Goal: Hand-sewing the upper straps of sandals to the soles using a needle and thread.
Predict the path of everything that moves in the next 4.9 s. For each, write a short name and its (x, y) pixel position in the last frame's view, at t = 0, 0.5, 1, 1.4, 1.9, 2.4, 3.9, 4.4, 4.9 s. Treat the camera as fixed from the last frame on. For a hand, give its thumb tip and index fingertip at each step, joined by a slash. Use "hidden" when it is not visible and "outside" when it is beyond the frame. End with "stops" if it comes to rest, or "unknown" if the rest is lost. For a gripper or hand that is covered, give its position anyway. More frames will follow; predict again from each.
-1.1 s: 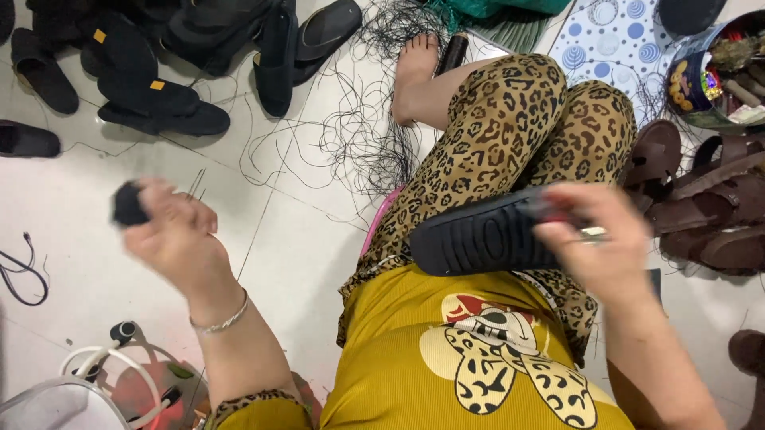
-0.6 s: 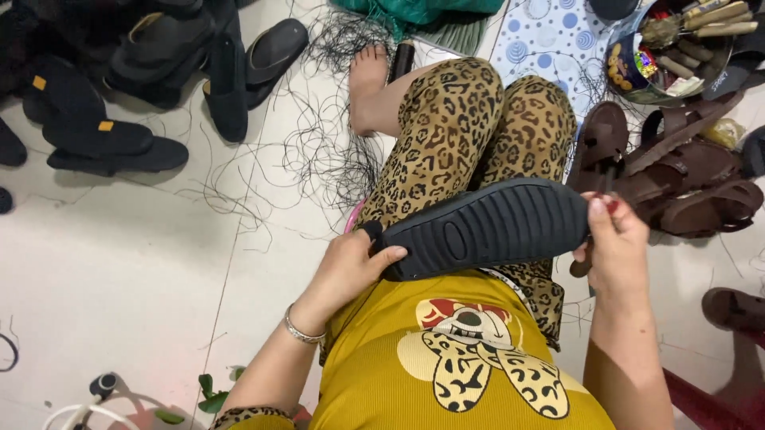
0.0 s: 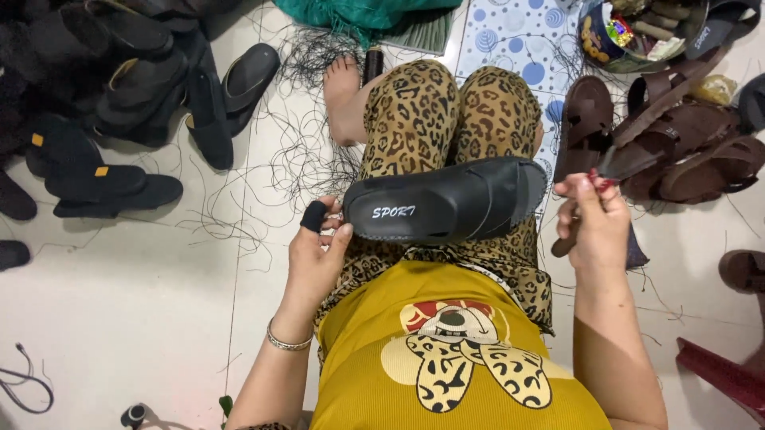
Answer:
black SPORT slide sandal: (445, 201) (439, 210) outside outside stops
red thread snips: (601, 177) (575, 188) outside (534, 230) (562, 209) hidden (541, 217) stops
wooden-handled sewing awl: (565, 240) (553, 250) outside outside (738, 167) (690, 172) hidden hidden hidden
black thread spool: (374, 63) (374, 63) (374, 63) (374, 63) (374, 63) (374, 63) (396, 50) hidden hidden
left hand: (348, 227)/(336, 200) (356, 221)/(357, 193) (399, 219)/(402, 203) (402, 205)/(405, 193) (400, 191)/(406, 191) (423, 179)/(426, 175) (410, 61)/(393, 70) (490, 19)/(476, 21) outside
right hand: (579, 179)/(571, 183) (562, 197)/(558, 191) outside (533, 229)/(525, 231) (572, 200)/(574, 210) (715, 156)/(715, 158) (535, 117)/(529, 130) (541, 112)/(526, 124) (530, 140)/(534, 129)

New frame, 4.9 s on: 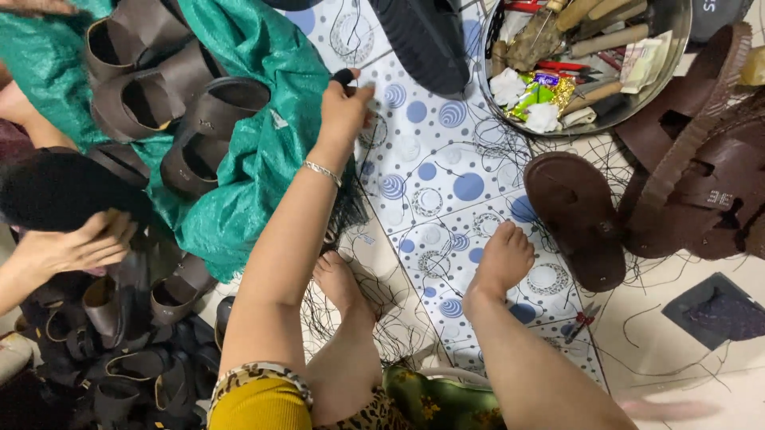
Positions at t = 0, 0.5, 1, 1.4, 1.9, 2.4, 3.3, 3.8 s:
black SPORT slide sandal: (424, 38) (423, 37) (398, 76) (410, 103) (411, 108) (416, 101) (410, 109) (410, 109)
left hand: (370, 83)/(358, 74) (476, 69)/(454, 91) (379, 139)/(378, 130) (400, 171)/(393, 166) (405, 169)/(392, 175) (401, 170)/(392, 171) (333, 302)/(324, 280) (199, 419)/outside
right hand: (513, 244)/(509, 235) (514, 241)/(509, 238) (510, 231)/(506, 238) (513, 228)/(504, 239) (512, 225)/(505, 243) (513, 229)/(504, 249) (624, 277)/(632, 266) (658, 312)/(667, 294)

